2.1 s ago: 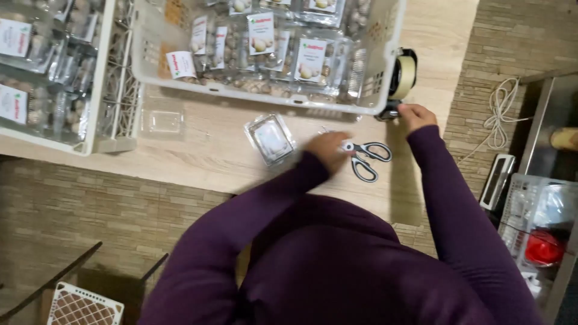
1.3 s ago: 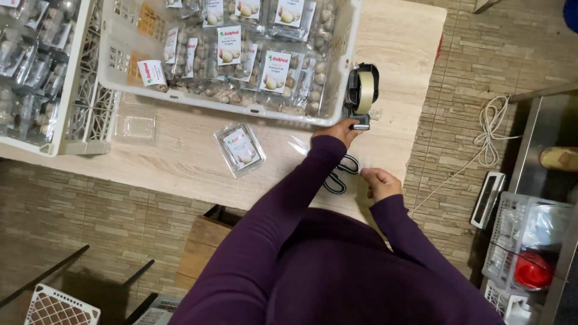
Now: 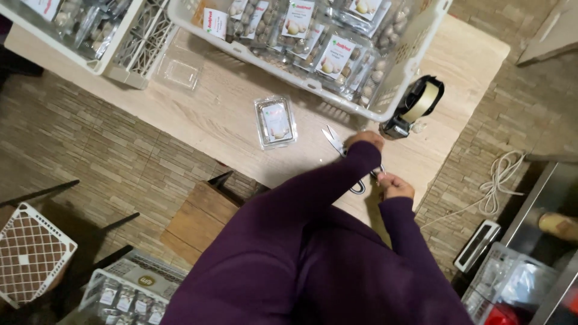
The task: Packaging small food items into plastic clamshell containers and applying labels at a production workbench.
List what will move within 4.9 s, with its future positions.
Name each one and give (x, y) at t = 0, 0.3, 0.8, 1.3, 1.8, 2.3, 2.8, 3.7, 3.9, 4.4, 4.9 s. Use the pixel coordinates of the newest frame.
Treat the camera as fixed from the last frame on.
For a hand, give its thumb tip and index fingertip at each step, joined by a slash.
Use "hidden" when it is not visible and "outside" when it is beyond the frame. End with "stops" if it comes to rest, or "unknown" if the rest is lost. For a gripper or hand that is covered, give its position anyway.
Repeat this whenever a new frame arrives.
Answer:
strip of clear tape: (380, 161) (371, 165) (295, 165) (280, 158) (272, 154) (272, 150) (268, 147) (270, 147) (271, 145) (272, 146) hidden
left hand: (376, 140)/(377, 145) (369, 145)/(366, 140) (282, 160)/(274, 154) (258, 153)/(257, 152) (254, 151)/(251, 152) (254, 147)/(251, 147) (250, 146)/(242, 141) (253, 144)/(246, 139) (257, 144)/(255, 145) (251, 147)/(242, 138) (277, 150)/(285, 122)
right hand: (380, 178)/(379, 177) (375, 179)/(375, 178) (311, 172)/(312, 164) (298, 163)/(302, 140) (292, 157)/(293, 156) (289, 151)/(293, 148) (283, 149)/(288, 148) (286, 147)/(293, 146) (282, 148)/(288, 144) (288, 147)/(291, 146) (295, 150)/(296, 144)

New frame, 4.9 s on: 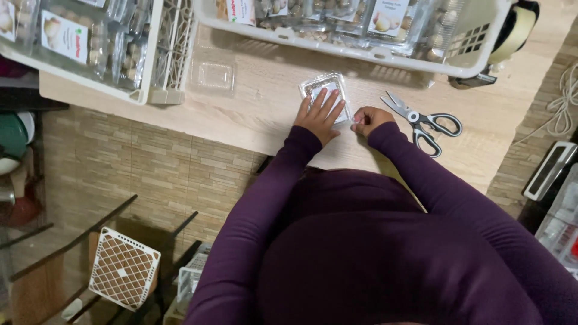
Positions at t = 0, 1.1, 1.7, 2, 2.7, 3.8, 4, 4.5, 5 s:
labeled clear clamshell of garlic: (326, 100) (327, 98) (330, 109) (332, 108) (332, 109) (337, 108) (339, 111) stops
black and white scissors: (416, 119) (416, 119) (416, 119) (416, 119) (416, 119) (382, 137) (379, 132) stops
left hand: (338, 134)/(343, 102) (329, 117)/(343, 99) (326, 137)/(317, 112) (326, 139)/(322, 113) (330, 110)/(309, 113) (335, 104)/(326, 108) (337, 106)/(330, 109) stops
right hand: (355, 129)/(355, 122) (343, 125)/(345, 127) (350, 123)/(350, 121) (355, 115)/(355, 113) (369, 110)/(366, 105) (385, 145)/(378, 141) (382, 138)/(376, 134) (381, 135)/(376, 133) (381, 139)/(378, 138)

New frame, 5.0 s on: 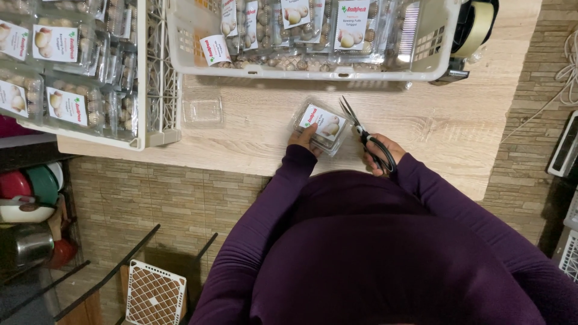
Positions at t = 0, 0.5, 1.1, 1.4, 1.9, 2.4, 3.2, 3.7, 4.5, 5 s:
black and white scissors: (365, 136) (404, 130) (409, 129) stops
strip of clear tape: hidden hidden hidden hidden (462, 98) (452, 100) (436, 121) (336, 128) (321, 119) (331, 103)
left hand: (320, 122)/(313, 123) (313, 128)/(304, 111) (409, 122)/(409, 104) (456, 80)/(450, 67) (452, 83)/(448, 70) (432, 86)/(429, 86) (445, 98)/(440, 98) (328, 110)/(323, 108) (307, 112)/(306, 100) (313, 92)/(313, 88)
right hand: (366, 144)/(363, 144) (414, 152)/(411, 127) (468, 70)/(468, 67) (451, 62)/(453, 64) (467, 115)/(463, 119) (448, 128)/(445, 133) (437, 137)/(436, 138) (345, 141)/(348, 138) (338, 139)/(335, 139) (349, 112)/(349, 112)

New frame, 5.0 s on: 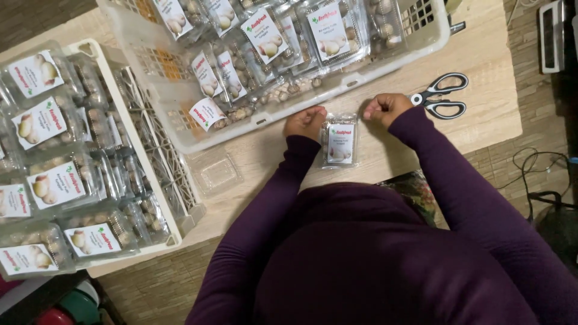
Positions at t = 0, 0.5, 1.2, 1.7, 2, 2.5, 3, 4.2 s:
labeled clear clamshell of garlic: (340, 141) (340, 141) (340, 141) (342, 145) (345, 150) (346, 156) stops
strip of clear tape: (346, 115) (338, 113) (338, 115) (341, 120) (345, 126) (346, 133) (347, 131) hidden
left hand: (326, 113)/(323, 109) (320, 115)/(318, 108) (319, 115)/(318, 111) (323, 120)/(320, 122) (330, 130)/(318, 112) (332, 136)/(321, 118) (332, 135)/(322, 119) (347, 144)/(347, 134)
right hand: (366, 115)/(366, 115) (355, 116)/(357, 107) (357, 117)/(356, 115) (358, 118)/(356, 119) (360, 126)/(358, 115) (359, 132)/(358, 131) (362, 123)/(360, 112) (362, 129)/(356, 122)

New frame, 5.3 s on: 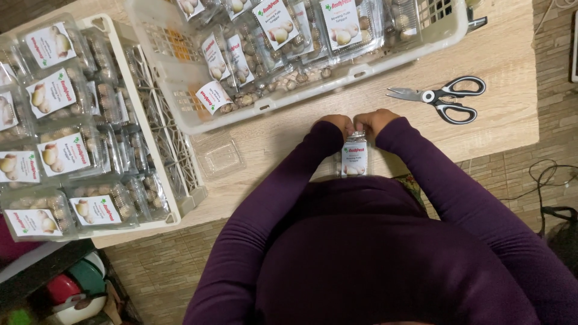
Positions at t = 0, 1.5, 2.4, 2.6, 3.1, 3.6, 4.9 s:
black and white scissors: (433, 97) (433, 97) (433, 97) (433, 97) (434, 95) (407, 143) (382, 143)
left hand: (349, 135)/(352, 136) (354, 135)/(353, 135) (338, 134)/(339, 135) (337, 134)/(336, 133) (337, 123)/(336, 119) (351, 122)/(352, 125) (358, 126)/(360, 123)
right hand: (369, 133)/(360, 132) (371, 130)/(363, 131) (355, 132)/(364, 134) (361, 126)/(366, 132) (451, 110)/(445, 89) (414, 161)/(410, 139) (385, 159)/(380, 143)

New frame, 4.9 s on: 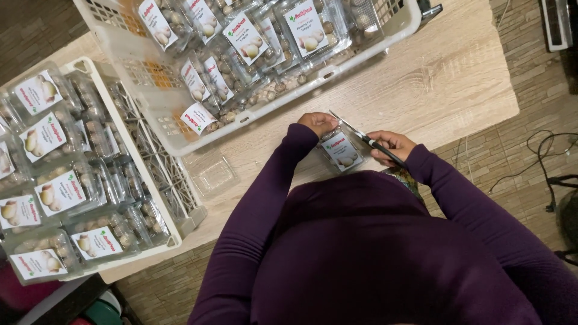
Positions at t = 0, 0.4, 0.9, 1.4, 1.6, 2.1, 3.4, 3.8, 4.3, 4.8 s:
left hand: (339, 126)/(341, 123) (341, 127)/(344, 125) (345, 132)/(348, 129) (346, 134)/(350, 130) (348, 135)/(351, 132) stops

